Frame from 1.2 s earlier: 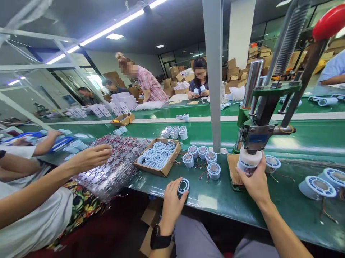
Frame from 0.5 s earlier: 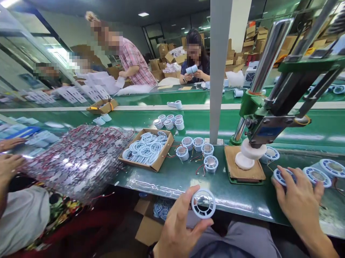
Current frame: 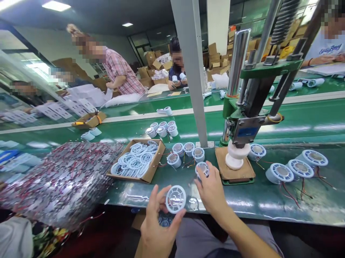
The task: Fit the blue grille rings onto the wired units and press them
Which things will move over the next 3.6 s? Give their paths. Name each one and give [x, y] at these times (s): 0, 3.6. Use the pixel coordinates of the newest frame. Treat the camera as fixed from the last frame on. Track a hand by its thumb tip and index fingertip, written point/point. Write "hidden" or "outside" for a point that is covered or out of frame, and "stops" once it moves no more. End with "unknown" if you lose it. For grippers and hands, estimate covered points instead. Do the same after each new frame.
blue grille ring: [176, 199] [238, 154]
blue cylindrical wired unit: [202, 171] [239, 161]
left hand: [179, 205]/[155, 184] [243, 167]/[232, 142]
right hand: [199, 180]/[196, 169] [231, 155]/[247, 139]

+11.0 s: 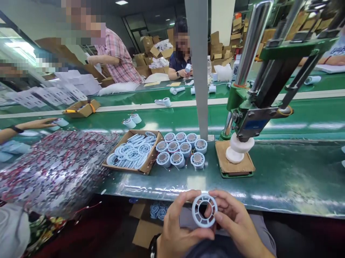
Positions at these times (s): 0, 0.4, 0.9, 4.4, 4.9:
stack of blue grille rings: hidden hidden hidden [115, 134] [175, 194]
left hand: [211, 240]/[183, 192] [220, 253]/[183, 193] [213, 256]/[180, 192] [123, 128]/[122, 125] [166, 185]/[170, 178]
right hand: [214, 214]/[205, 197] [218, 216]/[210, 198] [214, 221]/[207, 197] [210, 237]/[210, 231] [177, 200]/[171, 176]

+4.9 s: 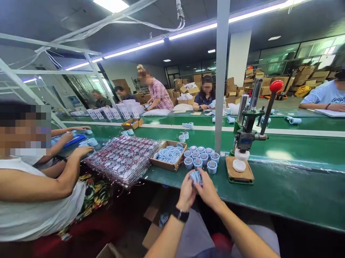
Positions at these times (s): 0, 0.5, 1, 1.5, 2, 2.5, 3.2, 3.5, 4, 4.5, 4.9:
stack of blue grille rings: [196, 178] [206, 179] [203, 179] [199, 175] [220, 174] [219, 175] [217, 176] [218, 177] [218, 175] [217, 178] [216, 178]
left hand: [192, 170]/[194, 168] [202, 174]/[206, 172] [202, 173]/[206, 173] [195, 167]/[204, 162] [215, 165]/[221, 165] [214, 166]/[220, 164] [218, 178]/[219, 166] [215, 175]/[218, 166] [215, 177]/[218, 167] [213, 182]/[217, 174] [212, 180]/[216, 173]
right hand: [197, 182]/[195, 167] [213, 186]/[205, 173] [206, 188]/[204, 171] [198, 189]/[200, 167] [218, 186]/[219, 167] [216, 187]/[219, 167] [218, 189]/[220, 168] [215, 191]/[219, 169] [216, 187]/[219, 169] [225, 173]/[219, 173] [225, 172]/[218, 173]

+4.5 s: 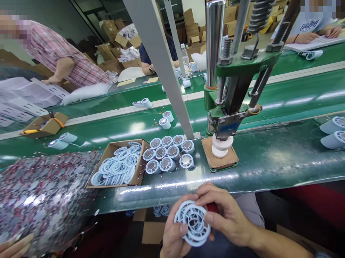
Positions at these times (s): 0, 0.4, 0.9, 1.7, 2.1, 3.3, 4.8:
stack of blue grille rings: [192, 222] [192, 219] [194, 220] [190, 214] [173, 205] [137, 220] [162, 213]
blue grille ring: hidden hidden hidden [200, 205] [198, 170] [165, 178] [163, 179]
left hand: [187, 227]/[193, 198] [186, 222]/[191, 194] [190, 225]/[193, 195] [179, 202]/[186, 184] [165, 195]/[170, 180] [125, 213]/[132, 196] [148, 199]/[164, 181]
right hand: [205, 214]/[194, 209] [205, 208]/[193, 205] [211, 204]/[196, 204] [202, 221]/[199, 190] [202, 179]/[202, 164] [160, 195]/[153, 193] unknown

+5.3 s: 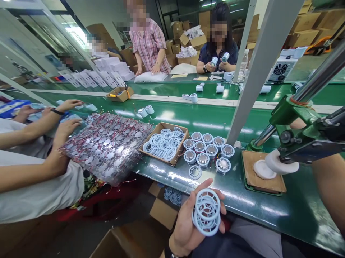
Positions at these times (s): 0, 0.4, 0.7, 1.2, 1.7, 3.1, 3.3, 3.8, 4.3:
stack of blue grille rings: [206, 212] [209, 214] [211, 222] [204, 235] [228, 232] [235, 229] [235, 231] [228, 229] [191, 217]
pair of blue wired units: hidden hidden [241, 209] [233, 167] [237, 167] stops
blue grille ring: hidden hidden hidden hidden [230, 226] [237, 220] [237, 223] [230, 221] [204, 177]
left hand: [195, 189]/[212, 181] [199, 189]/[216, 181] [199, 195]/[215, 187] [193, 205]/[210, 194] [216, 211]/[229, 192] [223, 199]/[231, 186] [223, 201]/[230, 187] [217, 204]/[221, 188] [181, 195]/[192, 190]

